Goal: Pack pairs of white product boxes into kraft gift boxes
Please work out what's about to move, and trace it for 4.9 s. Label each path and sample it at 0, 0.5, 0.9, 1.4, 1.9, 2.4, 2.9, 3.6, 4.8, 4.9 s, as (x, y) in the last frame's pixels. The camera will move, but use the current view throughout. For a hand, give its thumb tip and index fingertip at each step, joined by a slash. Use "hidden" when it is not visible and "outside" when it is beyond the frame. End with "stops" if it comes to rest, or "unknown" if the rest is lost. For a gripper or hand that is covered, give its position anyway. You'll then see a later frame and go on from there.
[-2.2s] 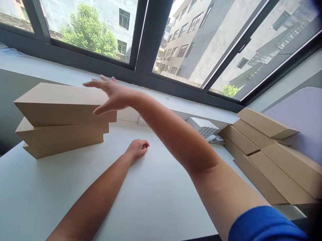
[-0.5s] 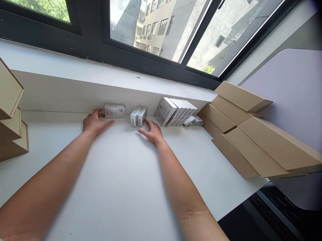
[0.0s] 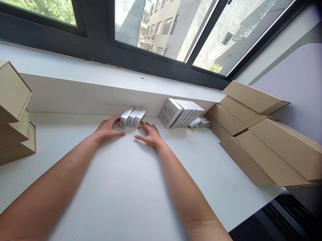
white product box: (126, 118) (131, 129) (132, 137) (131, 132) (131, 135) (129, 139) stops
white product box: (133, 117) (133, 122) (134, 126) (133, 124) (135, 126) (123, 116) (127, 116) (120, 111) (136, 119) (143, 121)
white product box: (140, 118) (137, 117) (139, 123) (146, 122) (144, 124) (143, 126) (151, 123) (143, 122) (158, 130) (161, 128)
left hand: (125, 133)/(124, 120) (131, 132)/(121, 116) (133, 141)/(131, 121) (130, 132)/(131, 122) (133, 142)/(127, 115) (124, 124)/(116, 112) (127, 128)/(120, 111) (125, 121)/(112, 108) (138, 133)/(127, 115) (141, 137)/(133, 120)
right hand: (135, 137)/(138, 129) (137, 135)/(140, 122) (141, 131)/(137, 125) (149, 119)/(147, 120) unknown

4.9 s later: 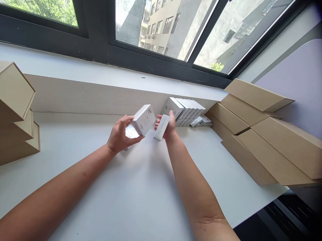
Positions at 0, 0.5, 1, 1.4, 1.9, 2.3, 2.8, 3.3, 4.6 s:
white product box: (144, 120) (139, 129) (144, 144) (152, 149) (167, 156) stops
white product box: (162, 127) (153, 138) (159, 142) (163, 149) (171, 147) (171, 142) (170, 160) (145, 171) (170, 147)
left hand: (142, 136)/(134, 119) (147, 143)/(137, 133) (151, 160)/(154, 138) (147, 150)/(147, 138) (136, 138)/(130, 126) stops
right hand: (173, 106)/(159, 117) (160, 108)/(145, 118) (154, 108)/(151, 115) (153, 120)/(155, 126) (160, 137)/(173, 133) (168, 147)/(167, 122) (157, 148)/(163, 148) (140, 180)/(130, 145) (172, 116)/(184, 110)

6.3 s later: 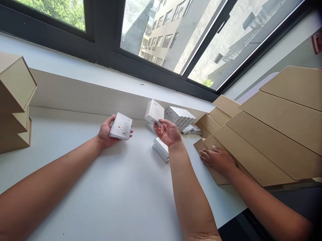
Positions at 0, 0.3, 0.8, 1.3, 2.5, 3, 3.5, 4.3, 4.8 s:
white product box: (121, 127) (118, 131) (132, 142) (130, 142) (121, 151) (118, 160) stops
white product box: (162, 147) (162, 147) (162, 147) (162, 147) (164, 145) (169, 146) (165, 147) (177, 154) (177, 154)
white product box: (154, 112) (133, 132) (149, 131) (133, 135) (125, 141) (123, 149) (122, 149) stops
kraft gift box: (269, 147) (269, 147) (269, 147) (269, 147) (269, 147) (269, 147) (269, 147) (269, 147) (228, 180)
left hand: (116, 114)/(129, 120) (121, 116)/(131, 125) (131, 153)/(133, 128) (127, 149)/(129, 133) (129, 140)/(132, 134) (131, 137)/(119, 137) (123, 147)/(132, 136) (117, 150)/(131, 136) (124, 132)/(130, 137)
right hand: (155, 122)/(154, 120) (143, 133)/(142, 127) (157, 125)/(154, 120) (136, 133)/(138, 127) (157, 149)/(163, 136) (166, 152)/(170, 139) (158, 150)/(165, 135) outside unknown

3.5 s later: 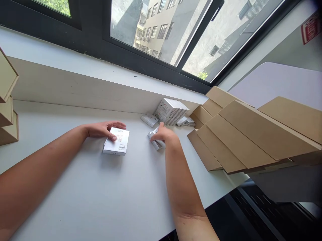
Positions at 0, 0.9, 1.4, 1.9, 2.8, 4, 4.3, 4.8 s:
white product box: (158, 137) (166, 140) stops
white product box: (117, 141) (115, 143) (115, 143) (115, 143) (118, 142) (89, 213) stops
kraft gift box: (262, 131) (262, 131) (220, 163) (163, 208) (147, 156) (149, 161) (144, 163) (143, 157)
left hand: (118, 140)/(127, 128) (111, 142)/(126, 129) (117, 124)/(125, 130) (113, 116)/(122, 120) (110, 145)/(128, 128) (131, 139)/(122, 138) (129, 129)/(130, 125) (130, 108)/(137, 106)
right hand: (152, 142)/(160, 127) outside unknown

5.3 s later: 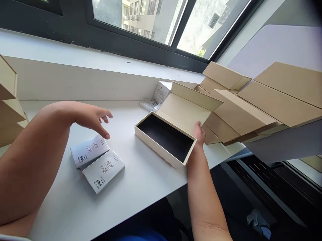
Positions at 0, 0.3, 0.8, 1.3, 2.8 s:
white product box: (103, 171) (103, 171) (104, 195) (87, 156) (67, 144)
kraft gift box: (166, 137) (164, 135) (160, 136) (148, 137) (126, 156)
left hand: (106, 133)/(113, 118) (108, 178)/(116, 143) (97, 202)/(107, 171) (86, 156)/(78, 127) (59, 136)/(64, 131)
right hand: (198, 119)/(195, 128) (197, 120)/(196, 132) (193, 120)/(193, 134) (177, 123)/(172, 128) (162, 126)/(153, 128)

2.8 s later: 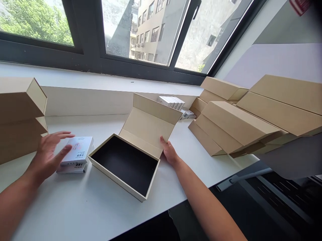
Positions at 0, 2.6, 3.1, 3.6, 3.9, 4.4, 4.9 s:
white product box: (73, 165) hidden (88, 195) (81, 170) (105, 159) (119, 162) hidden
white product box: hidden (129, 146) (137, 149) (142, 152) stops
white product box: (77, 150) hidden (78, 185) (71, 160) (90, 154) (116, 152) (123, 153)
kraft gift box: (126, 164) (127, 154) (127, 154) (127, 154) (129, 155) (128, 156) (125, 155)
right hand: (161, 135)/(153, 138) (121, 147)/(135, 144) (137, 154)/(135, 149) (155, 122)/(151, 126) (144, 134)/(142, 127) (145, 137)/(137, 132) (144, 138)/(137, 134)

